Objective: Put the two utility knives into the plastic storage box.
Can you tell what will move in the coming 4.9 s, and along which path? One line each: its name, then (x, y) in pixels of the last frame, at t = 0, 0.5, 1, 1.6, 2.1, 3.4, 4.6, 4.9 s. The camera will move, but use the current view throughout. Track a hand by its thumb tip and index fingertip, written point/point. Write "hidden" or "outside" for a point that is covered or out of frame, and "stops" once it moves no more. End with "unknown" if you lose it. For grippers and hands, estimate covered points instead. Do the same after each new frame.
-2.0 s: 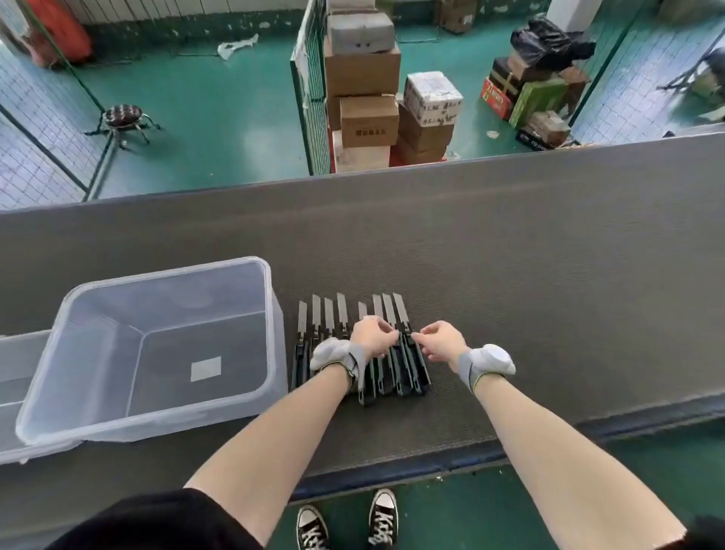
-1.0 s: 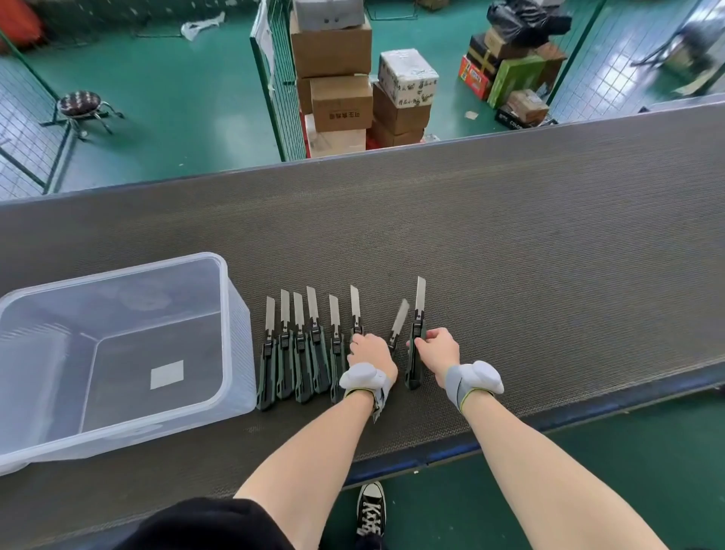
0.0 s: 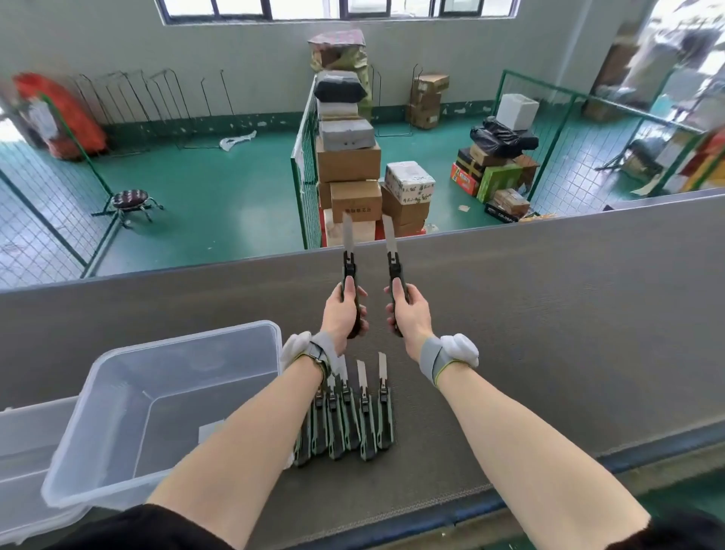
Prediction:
dark green utility knife: (397, 284) (379, 274) (370, 275) (336, 275) (254, 318) (263, 406) (275, 405) (278, 405)
dark green utility knife: (350, 284) (334, 274) (327, 281) (306, 284) (231, 327) (248, 410) (262, 402) (262, 402)
left hand: (351, 277)/(364, 299) (345, 252)/(347, 301) (333, 266)/(339, 304) (303, 301)/(311, 285) (228, 343)/(237, 329) (243, 415)/(235, 409) (340, 310)/(332, 322) (365, 392)/(361, 393)
right hand: (397, 279)/(385, 296) (379, 248)/(368, 295) (367, 267)/(356, 294) (341, 283)/(329, 281) (258, 326)/(245, 322) (266, 397)/(267, 404) (343, 339)/(334, 335) (381, 381)/(387, 383)

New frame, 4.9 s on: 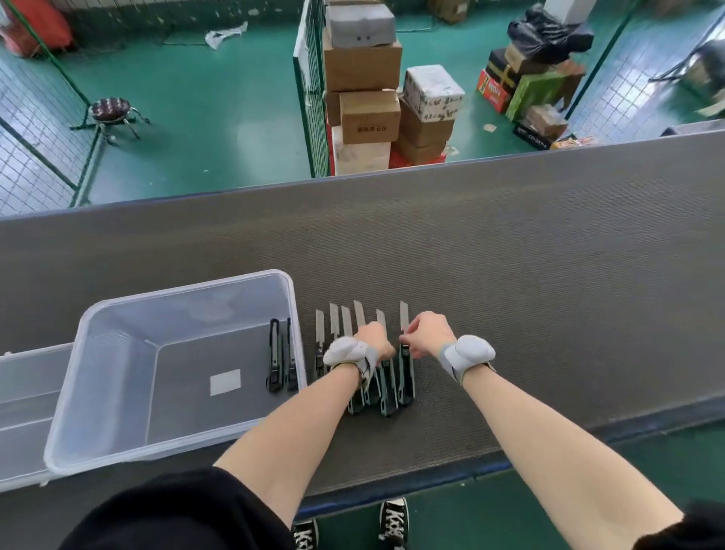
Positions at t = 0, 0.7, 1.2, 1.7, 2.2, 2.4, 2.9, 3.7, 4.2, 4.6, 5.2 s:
dark green utility knife: (406, 358) (411, 330) (396, 214) (337, 205) (321, 221) (314, 214) (284, 220) (222, 343) (245, 362) (255, 361) (259, 359)
dark green utility knife: (386, 370) (387, 337) (353, 237) (295, 205) (274, 232) (259, 226) (232, 227) (193, 351) (218, 365) (231, 365) (241, 359)
left hand: (386, 351)/(382, 354) (392, 339)/(377, 334) (354, 229)/(357, 229) (297, 170)/(311, 233) (275, 222)/(295, 234) (258, 211)/(279, 220) (242, 242)/(253, 226) (201, 355)/(210, 349) (226, 372)/(215, 371) (243, 366)/(230, 365) (321, 267)/(317, 266)
right hand: (404, 340)/(410, 342) (412, 335)/(422, 334) (398, 211)/(386, 216) (334, 161)/(326, 227) (322, 215)/(304, 229) (316, 203)/(305, 215) (290, 232)/(274, 236) (223, 351)/(222, 348) (256, 363)/(256, 367) (267, 356)/(269, 355) (335, 267)/(336, 269)

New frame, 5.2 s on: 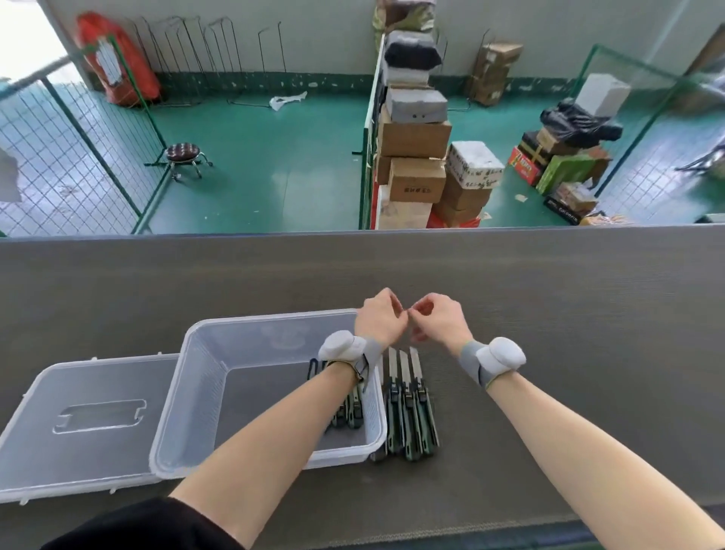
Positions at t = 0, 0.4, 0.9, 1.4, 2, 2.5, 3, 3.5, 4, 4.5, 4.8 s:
dark green utility knife: (423, 406) (423, 406) (428, 406) (462, 385) (479, 274) (485, 237) (475, 238) (439, 234) (361, 264) (290, 372) (290, 391)
dark green utility knife: (409, 412) (409, 412) (416, 405) (426, 394) (441, 270) (444, 226) (430, 227) (395, 229) (325, 269) (263, 375) (259, 392)
left hand: (404, 312)/(399, 311) (412, 386)/(409, 388) (407, 404)/(402, 402) (419, 410)/(413, 407) (441, 272)/(440, 275) (453, 196)/(447, 255) (434, 211)/(439, 255) (393, 248)/(408, 237) (326, 270)/(334, 276) (267, 383)/(271, 373) (258, 399)/(261, 387)
right hand: (414, 314)/(413, 316) (435, 391)/(437, 393) (425, 409)/(428, 417) (461, 386)/(463, 387) (478, 276)/(467, 273) (495, 210)/(468, 260) (480, 201)/(459, 260) (442, 247)/(425, 242) (361, 263)/(351, 271) (292, 376)/(295, 370) (290, 392)/(299, 399)

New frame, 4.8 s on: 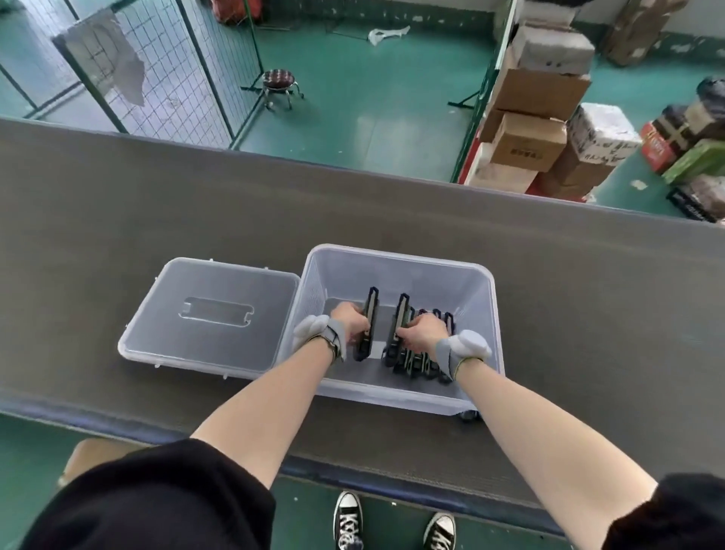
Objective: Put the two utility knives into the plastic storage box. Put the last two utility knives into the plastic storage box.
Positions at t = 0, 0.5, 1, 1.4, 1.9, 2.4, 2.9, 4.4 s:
dark green utility knife: (367, 323) (373, 335) (371, 341) stops
dark green utility knife: (469, 415) (469, 415) (469, 415) (469, 415) (469, 415) (490, 392) (543, 381) (679, 265)
dark green utility knife: (481, 385) (481, 385) (481, 385) (481, 385) (481, 385) (480, 372) (466, 358) (593, 235)
left hand: (365, 330)/(368, 319) (377, 340)/(368, 335) (419, 300)/(411, 307) (554, 279)/(544, 281) (524, 344)/(515, 321) (517, 345)/(506, 335) (490, 363)/(474, 355) (596, 234)/(591, 251)
right hand: (396, 331)/(402, 340) (390, 337)/(398, 340) (421, 299)/(425, 309) (551, 291)/(552, 296) (481, 377)/(501, 379) (478, 382)/(490, 387) (533, 385)/(544, 386) (661, 258)/(645, 258)

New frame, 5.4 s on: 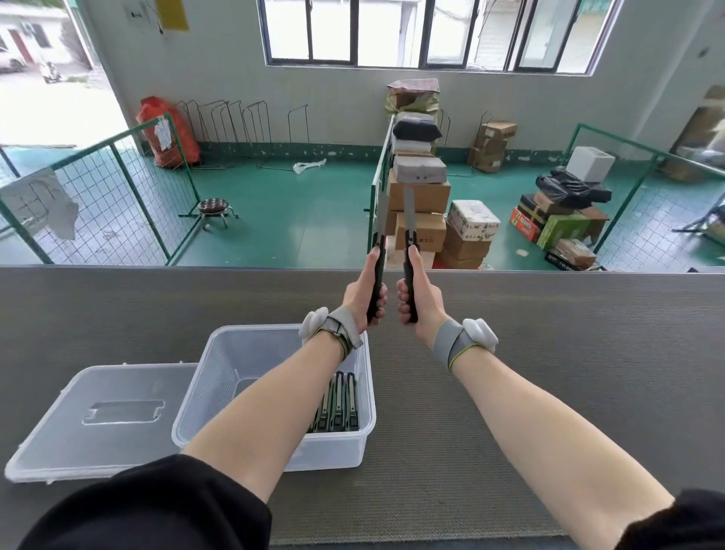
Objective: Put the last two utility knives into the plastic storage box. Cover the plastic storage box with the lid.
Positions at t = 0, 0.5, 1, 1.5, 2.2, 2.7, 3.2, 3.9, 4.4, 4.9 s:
dark green utility knife: (410, 268) (412, 271) (408, 265) (415, 263) (383, 284) (294, 357) (267, 399) stops
dark green utility knife: (376, 270) (372, 272) (372, 268) (376, 267) (339, 284) (263, 368) (251, 401) stops
left hand: (386, 248)/(385, 294) (379, 259)/(383, 293) (373, 272)/(382, 281) (375, 281)/(387, 278) (342, 291)/(344, 284) (265, 374)/(265, 369) (243, 400)/(244, 402) (244, 366)/(244, 368) (168, 320)/(176, 323) (64, 392)/(66, 394)
right hand: (409, 246)/(402, 289) (409, 253)/(405, 290) (408, 265)/(397, 279) (412, 273)/(397, 272) (383, 285)/(374, 285) (297, 362)/(294, 357) (271, 402)/(273, 395) (258, 373)/(260, 381) (178, 330)/(179, 337) (94, 391)/(111, 396)

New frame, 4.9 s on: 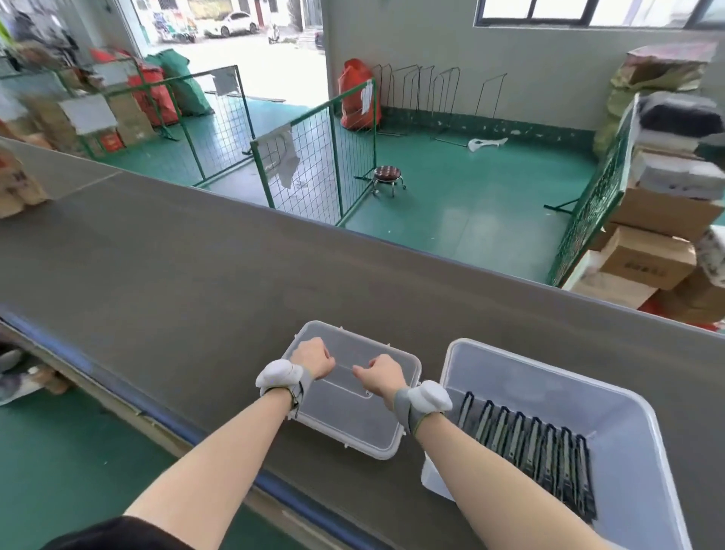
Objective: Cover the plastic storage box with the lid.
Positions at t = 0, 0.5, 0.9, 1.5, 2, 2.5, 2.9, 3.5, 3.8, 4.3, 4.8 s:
clear plastic box lid: (346, 384) (341, 379) (343, 372) (375, 284) (517, 349) (555, 427) (549, 432) (552, 435) (551, 436) (553, 436) (557, 440)
left hand: (328, 359)/(326, 358) (306, 368)/(288, 345) (306, 357)/(287, 342) (325, 273)/(303, 262) (450, 326)/(421, 311) (472, 398)/(453, 374) (464, 407)/(448, 384) (452, 408)/(453, 390) (473, 414)/(454, 395) (507, 491)/(478, 379) (510, 491)/(480, 385)
right hand: (353, 368)/(361, 375) (366, 383)/(414, 392) (365, 370)/(410, 381) (412, 281)/(457, 280) (584, 353)/(635, 355) (637, 442)/(678, 442) (630, 451)/(669, 453) (652, 477)/(671, 481) (641, 481)/(674, 469) (624, 549)/(666, 448) outside/(662, 451)

